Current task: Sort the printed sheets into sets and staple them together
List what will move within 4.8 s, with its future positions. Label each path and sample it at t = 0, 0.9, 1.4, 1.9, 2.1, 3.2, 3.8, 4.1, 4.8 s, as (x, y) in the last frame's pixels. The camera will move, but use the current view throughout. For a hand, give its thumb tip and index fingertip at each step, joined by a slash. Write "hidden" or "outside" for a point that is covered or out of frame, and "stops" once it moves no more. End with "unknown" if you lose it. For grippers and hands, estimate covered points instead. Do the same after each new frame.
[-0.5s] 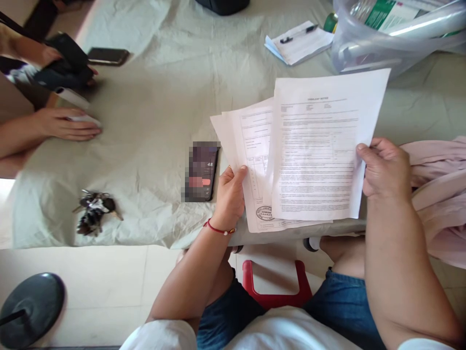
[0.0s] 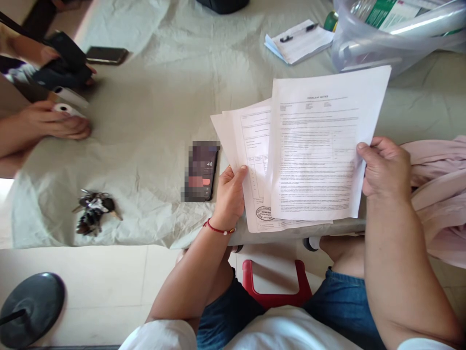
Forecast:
stack of printed sheets: (302, 154) (299, 156) (296, 155) (288, 158) (286, 161) (314, 131) (323, 135) (328, 123) (303, 181)
left hand: (251, 163)/(248, 163) (253, 161)/(250, 161) (252, 159)/(250, 161) (264, 162)/(257, 160) (264, 165)/(256, 159) (279, 200)/(271, 171) (285, 199)/(280, 178) (263, 159)/(261, 179) unknown
right hand: (352, 144)/(360, 144) (347, 144)/(352, 145) (345, 143)/(345, 142) (330, 148)/(332, 148) (326, 150)/(334, 142) unknown

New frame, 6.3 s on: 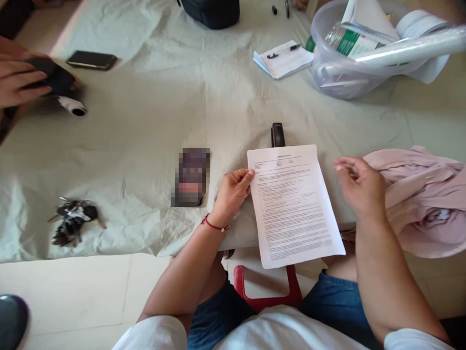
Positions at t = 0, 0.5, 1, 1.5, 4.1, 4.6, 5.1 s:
stack of printed sheets: (293, 204) (294, 214) (289, 219) (292, 226) (297, 215) stops
left hand: (262, 167)/(255, 184) (268, 173)/(262, 188) (269, 181)/(260, 195) (260, 183)/(254, 195) (258, 178)/(256, 190) (257, 177)/(256, 189) (259, 174)/(258, 185)
right hand: (337, 164)/(333, 161) (273, 158)/(259, 148) (278, 162)/(276, 172) (274, 166)/(275, 177) (322, 156)/(328, 160) (320, 154)/(326, 160) (318, 159)/(328, 165)

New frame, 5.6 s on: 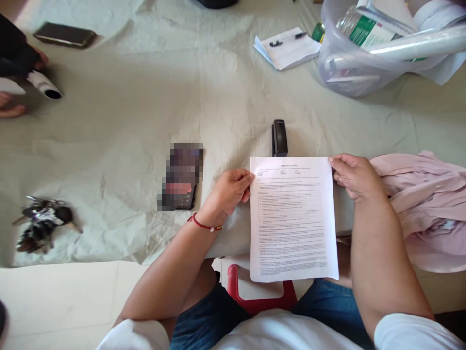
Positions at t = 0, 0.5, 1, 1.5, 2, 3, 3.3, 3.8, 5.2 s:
stack of printed sheets: (293, 218) (295, 217) (300, 223) (304, 225) (302, 226) (308, 230) (309, 231) (310, 222) (310, 228)
left hand: (253, 175)/(253, 186) (254, 176)/(255, 187) (264, 203)/(258, 209) (269, 214)/(260, 219) (271, 226)/(266, 235) (267, 245)/(263, 250) (253, 197)/(257, 201) (264, 184)/(265, 194) (266, 183)/(262, 198)
right hand: (319, 157)/(326, 165) (316, 171)/(322, 174) (323, 175)/(329, 177) stops

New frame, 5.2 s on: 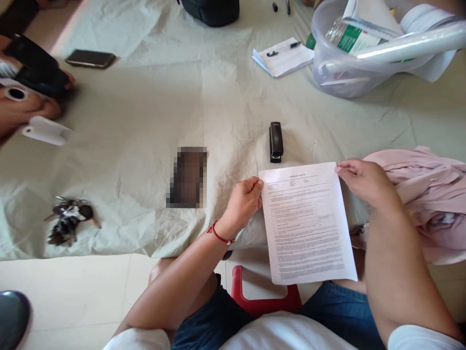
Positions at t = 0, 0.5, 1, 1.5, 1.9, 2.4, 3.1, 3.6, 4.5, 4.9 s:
stack of printed sheets: (307, 223) (311, 229) (311, 227) (303, 235) (299, 232) (295, 228) (291, 230) (289, 235) stops
black stapler: (276, 141) (276, 141) (276, 141) (276, 141) (276, 141) (276, 141) (269, 152) (268, 158) hidden hidden
left hand: (264, 181)/(260, 194) (278, 186)/(270, 199) (282, 186)/(273, 199) (270, 189)/(270, 197) (263, 190)/(264, 197) (260, 186)/(264, 191) (257, 186)/(258, 192) (256, 188)/(257, 196) stops
right hand: (331, 167)/(334, 170) (282, 180)/(269, 172) (288, 174)/(283, 183) (288, 177)/(289, 188) (286, 174)/(291, 183) (284, 152)/(271, 136) (275, 163)/(257, 162) (275, 164)/(253, 162) (238, 156)/(237, 148) (238, 158)/(236, 147)

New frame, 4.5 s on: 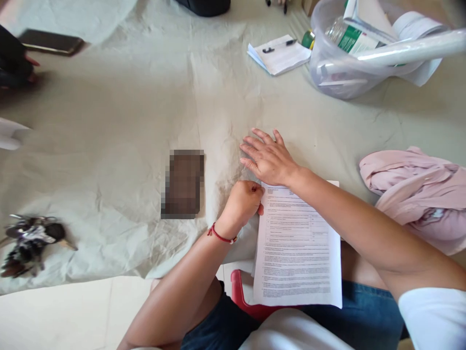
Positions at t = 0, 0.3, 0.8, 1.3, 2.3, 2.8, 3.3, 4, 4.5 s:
stack of printed sheets: (299, 243) (299, 241) (294, 244) (290, 224) (287, 176) (279, 169) (288, 167) (291, 169) (310, 162)
black stapler: hidden hidden (271, 163) (271, 152) hidden hidden hidden hidden hidden
left hand: (260, 192)/(261, 200) (260, 192)/(260, 202) (261, 197)/(266, 208) (256, 186)/(258, 193) (267, 174)/(268, 184) (264, 178)/(264, 177) (258, 170)/(255, 172) (257, 171)/(253, 172) (254, 172)/(249, 173)
right hand: (239, 159)/(236, 150) (239, 161)/(235, 149) (241, 139)/(238, 125) (339, 158)/(316, 161) (317, 159)/(315, 158) (309, 170)/(313, 169) unknown

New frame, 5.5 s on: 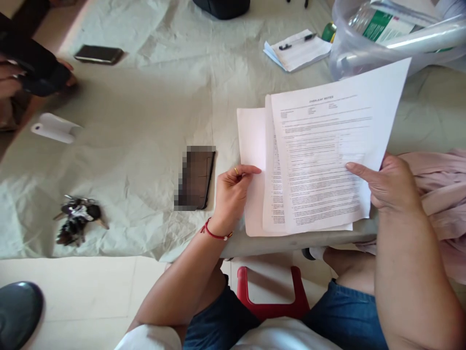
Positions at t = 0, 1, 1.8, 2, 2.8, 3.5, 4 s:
stack of printed sheets: (317, 160) (310, 169) (313, 164) (323, 158) (324, 158) (307, 164) (321, 167)
left hand: (258, 171)/(256, 166) (270, 173)/(260, 169) (255, 165)/(253, 175) (255, 164)/(252, 177) (260, 168)/(252, 167) (259, 165)/(254, 170) (258, 175)/(251, 168)
right hand: (341, 165)/(348, 151) (340, 170)/(341, 164) (346, 164)/(353, 153) (362, 159)/(374, 148) (362, 155)/(375, 147) (334, 162)/(338, 154) (376, 159)/(386, 151)

